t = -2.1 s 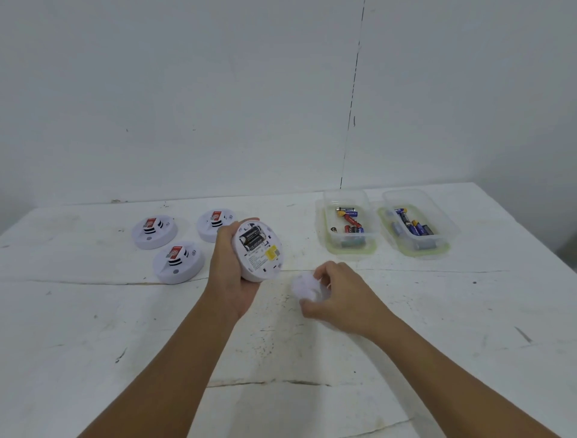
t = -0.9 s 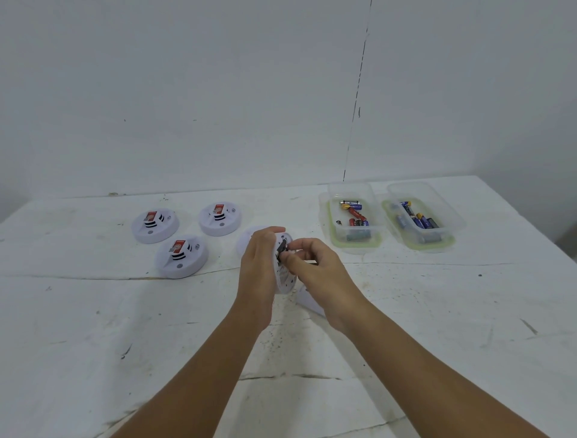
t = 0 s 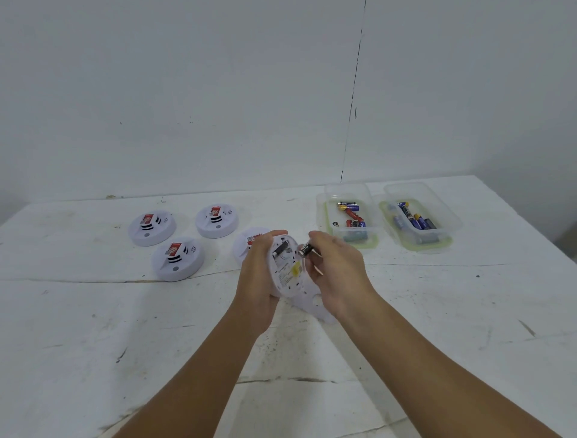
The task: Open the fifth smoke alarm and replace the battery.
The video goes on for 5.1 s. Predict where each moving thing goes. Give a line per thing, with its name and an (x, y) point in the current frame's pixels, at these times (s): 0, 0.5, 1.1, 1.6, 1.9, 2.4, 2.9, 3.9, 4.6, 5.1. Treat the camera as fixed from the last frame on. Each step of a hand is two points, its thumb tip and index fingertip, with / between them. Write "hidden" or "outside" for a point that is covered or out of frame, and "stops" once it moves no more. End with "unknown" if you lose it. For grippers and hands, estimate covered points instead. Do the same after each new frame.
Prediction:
round white smoke alarm: (285, 266) (279, 264) (284, 274) (287, 262) (306, 248) (358, 227) (366, 223) (320, 217) (311, 210) (314, 209)
black AA battery: (306, 249) (305, 258) (313, 260) (320, 252) (364, 233) (434, 205) (430, 205) hidden hidden hidden
black AA battery: (280, 248) (277, 245) (282, 261) (332, 237) (361, 222) (409, 198) (415, 221) hidden hidden hidden
left hand: (280, 237)/(291, 236) (274, 236)/(287, 233) (277, 244)/(294, 243) (281, 235)/(292, 233) (302, 226)/(312, 225) (354, 198)/(367, 197) (360, 193)/(372, 192) (311, 189)/(324, 191) (302, 184)/(317, 186) (306, 182)/(321, 185)
right hand: (306, 240)/(309, 241) (278, 249)/(280, 239) (287, 261)/(284, 256) (288, 252)/(290, 243) (305, 251)/(302, 244) (410, 210)/(409, 197) (422, 210)/(419, 202) (379, 188)/(372, 187) (346, 209)/(345, 210) (345, 199)/(347, 199)

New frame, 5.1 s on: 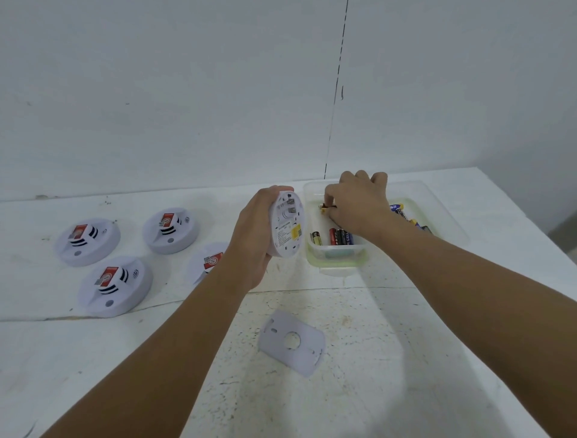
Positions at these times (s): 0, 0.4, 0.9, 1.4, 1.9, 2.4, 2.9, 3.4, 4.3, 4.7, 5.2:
round white smoke alarm: (286, 224) (280, 226) (272, 243) (268, 283) (267, 296) (263, 282) (265, 278) (265, 274) (266, 277) (267, 279) (262, 272)
blue and yellow AA battery: (328, 211) (322, 215) (303, 199) (267, 268) (267, 279) (263, 267) (266, 262) (265, 261) (266, 263) (266, 264) (260, 261)
left hand: (275, 190)/(295, 192) (268, 192)/(288, 195) (253, 209)/(278, 210) (247, 245)/(276, 247) (251, 264)/(280, 249) (246, 248)/(275, 233) (250, 245)/(279, 232) (247, 242)/(277, 230) (247, 241)/(277, 234) (250, 244)/(280, 234) (251, 237)/(274, 238)
right hand: (328, 202)/(330, 202) (320, 208)/(322, 208) (304, 194)/(299, 176) (280, 264)/(274, 251) (289, 274)/(285, 259) (279, 272)/(279, 252) (281, 264)/(283, 245) (281, 263)/(280, 244) (292, 260)/(288, 247) (289, 261)/(285, 248) (273, 260)/(271, 244)

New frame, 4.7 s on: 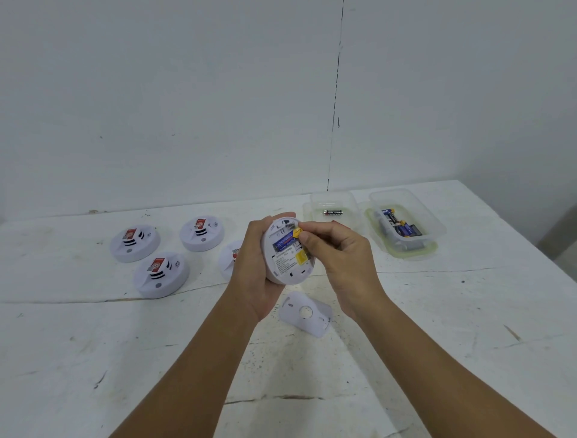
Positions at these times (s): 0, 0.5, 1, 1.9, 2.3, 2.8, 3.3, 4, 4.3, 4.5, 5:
round white smoke alarm: (288, 250) (284, 246) (288, 237) (302, 222) (301, 221) (303, 221) (299, 221) (283, 234) (278, 262) (274, 270) (278, 278)
blue and yellow AA battery: (287, 239) (282, 237) (285, 228) (303, 215) (302, 213) (303, 214) (299, 214) (280, 226) hidden hidden hidden
blue and yellow AA battery: hidden hidden hidden hidden (349, 233) (346, 231) (343, 229) (304, 218) (286, 249) (278, 257) (271, 269)
left hand: (276, 222)/(296, 218) (275, 221)/(292, 220) (283, 212)/(296, 215) (302, 193)/(308, 199) (296, 194)/(307, 197) (298, 195)/(309, 198) (292, 195)/(305, 196) (274, 206)/(287, 204) (268, 233)/(280, 227) (267, 241)/(277, 238) (268, 245)/(288, 247)
right hand: (304, 236)/(301, 226) (292, 236)/(290, 225) (296, 230)/(290, 221) (318, 233)/(317, 228) (336, 221)/(335, 221) (344, 236)/(349, 225) (341, 233)/(342, 222) (296, 217)/(301, 213) (278, 249)/(276, 244) (272, 259)/(269, 246) (262, 279)/(264, 260)

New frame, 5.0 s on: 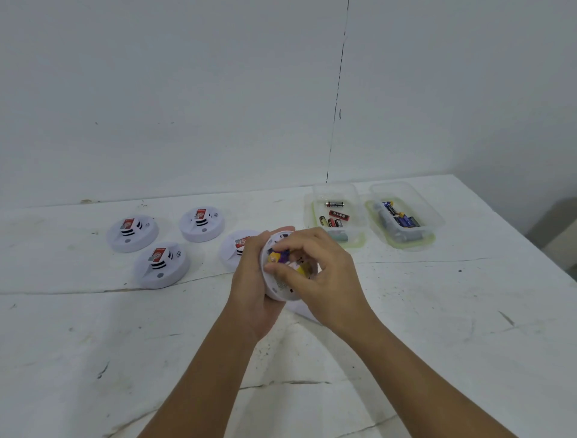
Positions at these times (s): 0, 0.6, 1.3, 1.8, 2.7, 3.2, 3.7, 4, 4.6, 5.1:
round white smoke alarm: (287, 266) (292, 252) (302, 241) (305, 236) (307, 238) (300, 236) (293, 243) (292, 248) (272, 252) (267, 247)
white mounting plate: (305, 308) (305, 308) (305, 308) (305, 308) (305, 308) (305, 308) (305, 308) (305, 308) (303, 297) (305, 236)
blue and yellow AA battery: hidden (292, 241) (304, 231) (304, 228) hidden hidden hidden hidden (273, 242) (267, 238)
blue and yellow AA battery: (280, 256) (284, 235) (297, 226) (301, 220) (305, 222) (301, 219) (295, 225) (297, 227) (271, 234) (263, 230)
left hand: (276, 233)/(296, 235) (282, 221)/(304, 225) (294, 208)/(313, 207) (295, 204)/(316, 203) (298, 205)/(319, 204) (290, 203)/(311, 205) (289, 213)/(304, 212) (288, 216)/(303, 218) (261, 223)/(278, 220) (246, 214)/(271, 218)
right hand: (271, 267)/(274, 247) (280, 249)/(299, 222) (294, 237)/(299, 220) (298, 234)/(307, 218) (306, 232)/(311, 226) (298, 229)/(302, 222) (288, 236)/(306, 228) (288, 236)/(310, 230) (298, 316)/(302, 277) (295, 253)/(309, 216)

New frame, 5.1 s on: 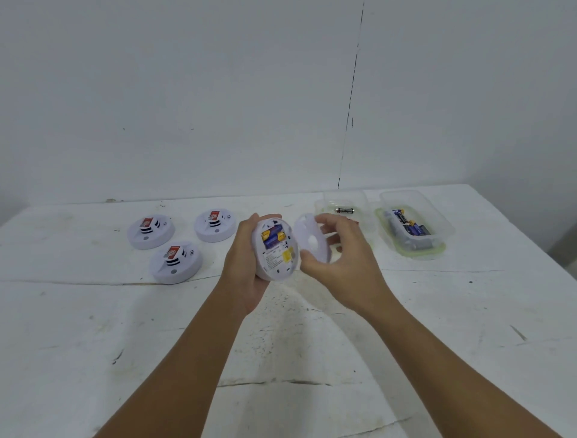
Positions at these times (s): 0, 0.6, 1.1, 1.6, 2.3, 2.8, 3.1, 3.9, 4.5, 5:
round white smoke alarm: (274, 249) (277, 251) (276, 247) (273, 246) (274, 242) (275, 244) (272, 249) (266, 251) (282, 252) (290, 256)
white mounting plate: (311, 239) (282, 249) (281, 245) (276, 242) (279, 238) (281, 242) (278, 247) (270, 250) hidden hidden
left hand: (255, 217)/(280, 221) (260, 220)/(282, 223) (261, 218)/(283, 220) (259, 219)/(282, 221) (260, 215)/(282, 217) (263, 213)/(279, 220) (262, 217)/(279, 225) (257, 219)/(273, 225) (272, 220)/(273, 219) (265, 253)/(269, 249)
right hand: (301, 255)/(315, 220) (272, 264)/(281, 229) (271, 258)/(287, 227) (276, 251)/(278, 231) (283, 250)/(283, 230) (273, 244)/(284, 232) (266, 252)/(284, 232) (261, 250)/(278, 240) (288, 236)/(287, 222) (309, 241)/(296, 236)

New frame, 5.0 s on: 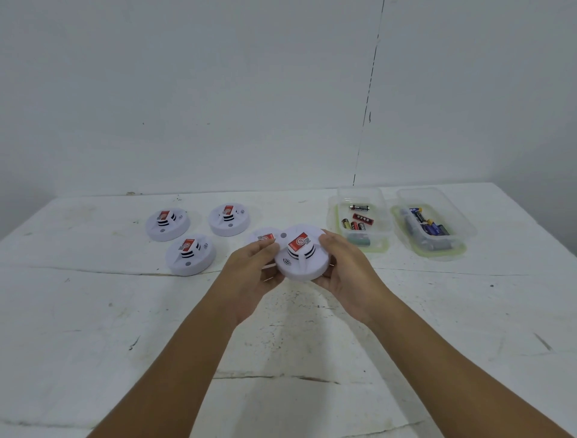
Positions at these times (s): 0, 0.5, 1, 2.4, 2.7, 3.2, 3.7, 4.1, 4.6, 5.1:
round white smoke alarm: (302, 252) (299, 249) (298, 261) (294, 284) stops
left hand: (276, 248)/(281, 244) (274, 237)/(281, 250) (282, 264)/(288, 259) (274, 275)/(279, 281) stops
right hand: (322, 238)/(308, 232) (320, 247)/(313, 228) (320, 264)/(316, 239) (296, 306)/(316, 247) stops

